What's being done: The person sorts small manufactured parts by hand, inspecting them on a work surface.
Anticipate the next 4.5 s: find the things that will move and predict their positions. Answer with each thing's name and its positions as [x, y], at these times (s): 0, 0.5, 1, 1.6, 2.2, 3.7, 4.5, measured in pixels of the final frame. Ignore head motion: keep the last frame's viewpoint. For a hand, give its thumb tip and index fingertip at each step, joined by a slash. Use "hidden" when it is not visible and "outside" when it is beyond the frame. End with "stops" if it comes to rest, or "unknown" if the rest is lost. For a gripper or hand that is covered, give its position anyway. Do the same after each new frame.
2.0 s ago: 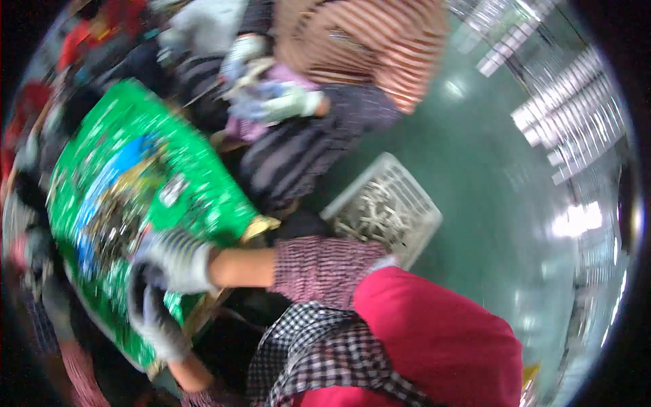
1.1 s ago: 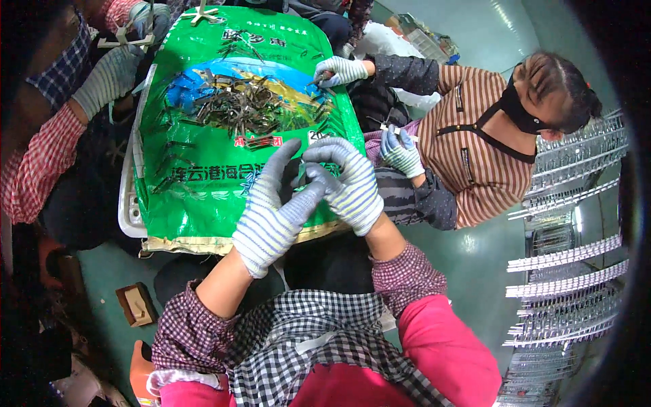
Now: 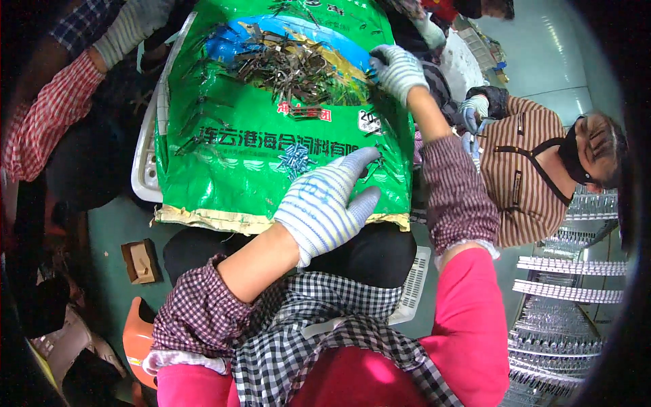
dark metal clip: hidden [297, 111] [300, 112] [274, 92] [301, 129] [308, 131] [381, 73]
left hand: [375, 193]/[370, 152] [366, 177]/[360, 143] [299, 94]/[293, 102] [279, 103]/[276, 96] [297, 121]/[306, 115] [302, 122]/[307, 106] [314, 126]/[312, 112]
right hand: [372, 61]/[376, 55] [307, 122]/[305, 111] [319, 118]/[310, 110] [309, 154]/[313, 146] [310, 137]/[306, 128] [305, 122]/[306, 106] [382, 65]/[387, 61]

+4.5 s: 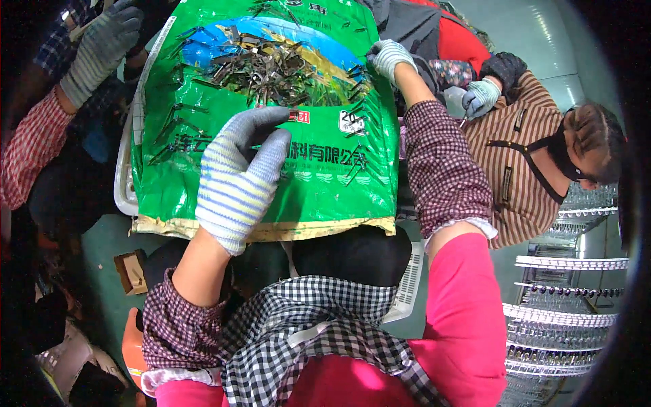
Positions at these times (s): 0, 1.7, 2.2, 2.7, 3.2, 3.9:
right hand: [368, 55]/[373, 50] [374, 70]/[376, 67] [373, 69]/[376, 65] [370, 72]/[381, 66] [372, 70]/[381, 65] [284, 120]/[286, 107]

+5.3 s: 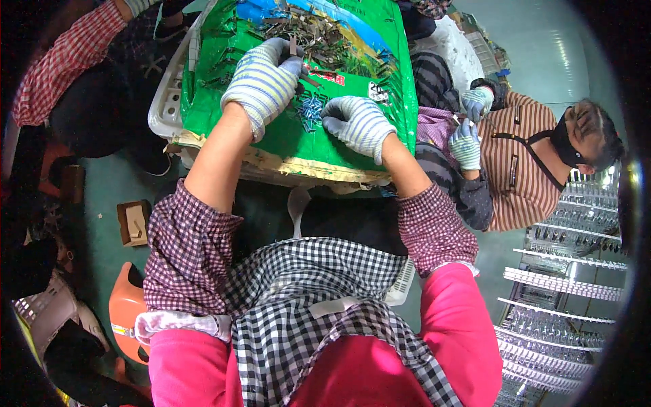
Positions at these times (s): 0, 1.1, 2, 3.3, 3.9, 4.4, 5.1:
dark metal clip: [294, 48] [327, 84] [326, 73] [385, 45] [385, 51] [385, 50] [396, 48]
left hand: [298, 59]/[294, 56] [327, 72]/[332, 69] [322, 68]/[330, 55] [348, 65]/[346, 45] [353, 82]/[352, 69] [361, 88]/[363, 78] [343, 57]/[343, 51]
right hand: [326, 124]/[329, 119] [329, 86]/[325, 78] [325, 76]/[324, 68] [382, 49]/[382, 43] [391, 49]/[397, 47] [391, 55]/[394, 53] [399, 48]/[401, 44]

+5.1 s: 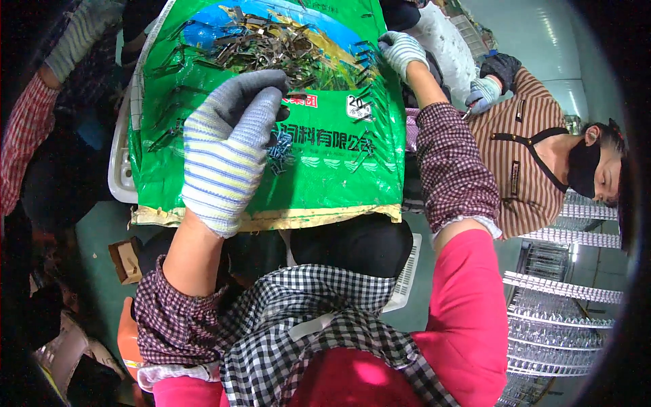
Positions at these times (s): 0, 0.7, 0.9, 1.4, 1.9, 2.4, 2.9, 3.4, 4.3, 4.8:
dark metal clip: hidden hidden hidden [292, 93] [292, 64] [273, 59] [246, 69] [241, 90] [258, 105] [272, 110]
small blue pin: hidden hidden hidden hidden hidden hidden hidden [287, 113] [289, 105] [270, 107]
left hand: [277, 94]/[282, 80] [272, 96]/[279, 83] [232, 66]/[244, 57] [182, 66]/[195, 52] [193, 59]/[206, 44] [254, 78]/[254, 65] [233, 66]/[235, 47] [238, 75]/[227, 48] [255, 94]/[261, 77] [264, 93]/[273, 82]
right hand: [379, 45]/[382, 39] [373, 47]/[374, 41] [368, 35]/[370, 25] [302, 92]/[310, 81] [307, 68]/[304, 55] [296, 52]/[293, 37] [300, 120]/[299, 110] [291, 117]/[293, 109] [302, 118]/[297, 110] [277, 106]/[274, 95]

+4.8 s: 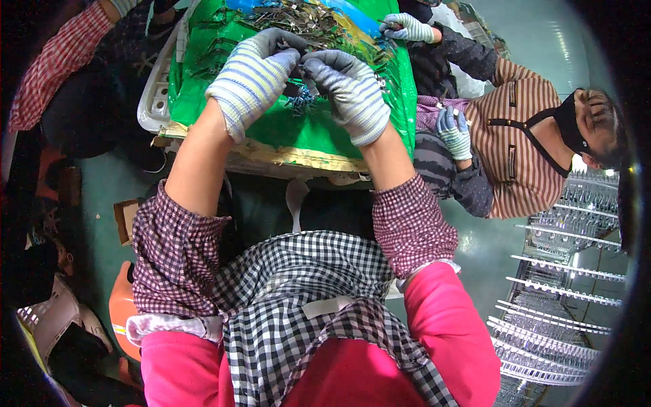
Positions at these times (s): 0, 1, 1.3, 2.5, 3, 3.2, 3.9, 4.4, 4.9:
dark metal clip: hidden hidden hidden hidden hidden hidden [265, 18] [300, 37] [282, 48]
left hand: [299, 52]/[306, 46] [306, 60]/[313, 52] [310, 70]/[315, 56] [296, 32]/[288, 20] [249, 11]/[247, 5] [242, 8]/[240, 1] [240, 10]/[238, 3] [296, 28]/[301, 31] [277, 32]/[280, 38]
right hand: [309, 65]/[304, 59] [303, 74]/[303, 65] [311, 76]/[309, 67] [380, 32]/[384, 28] [331, 70]/[327, 63] [332, 50]/[332, 45] [265, 26]/[272, 17] [309, 47]/[305, 37] [322, 103]/[323, 95]

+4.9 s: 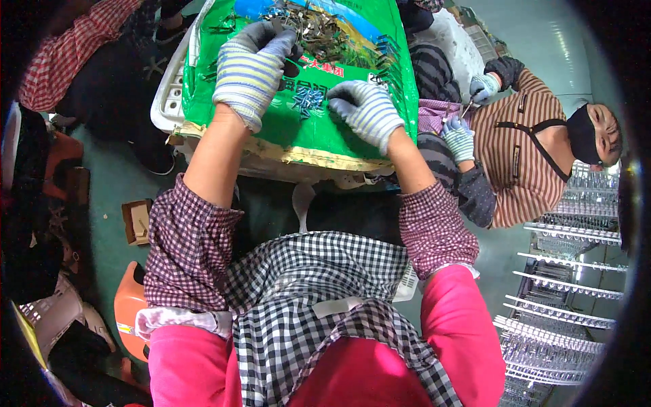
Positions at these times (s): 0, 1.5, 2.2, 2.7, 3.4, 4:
dark metal clip: [295, 49] [299, 60] [316, 64] [322, 61] [315, 66] [318, 73]
left hand: [291, 33]/[294, 38] [296, 39]/[299, 34] [313, 49]/[320, 47] [322, 50]/[323, 49] [317, 61]/[317, 51] [313, 61]/[319, 54]
right hand: [332, 104]/[334, 95] [342, 99]/[345, 92] [325, 63]/[320, 59] [320, 65]/[321, 58] [314, 75]/[316, 66] [314, 74]/[314, 71]

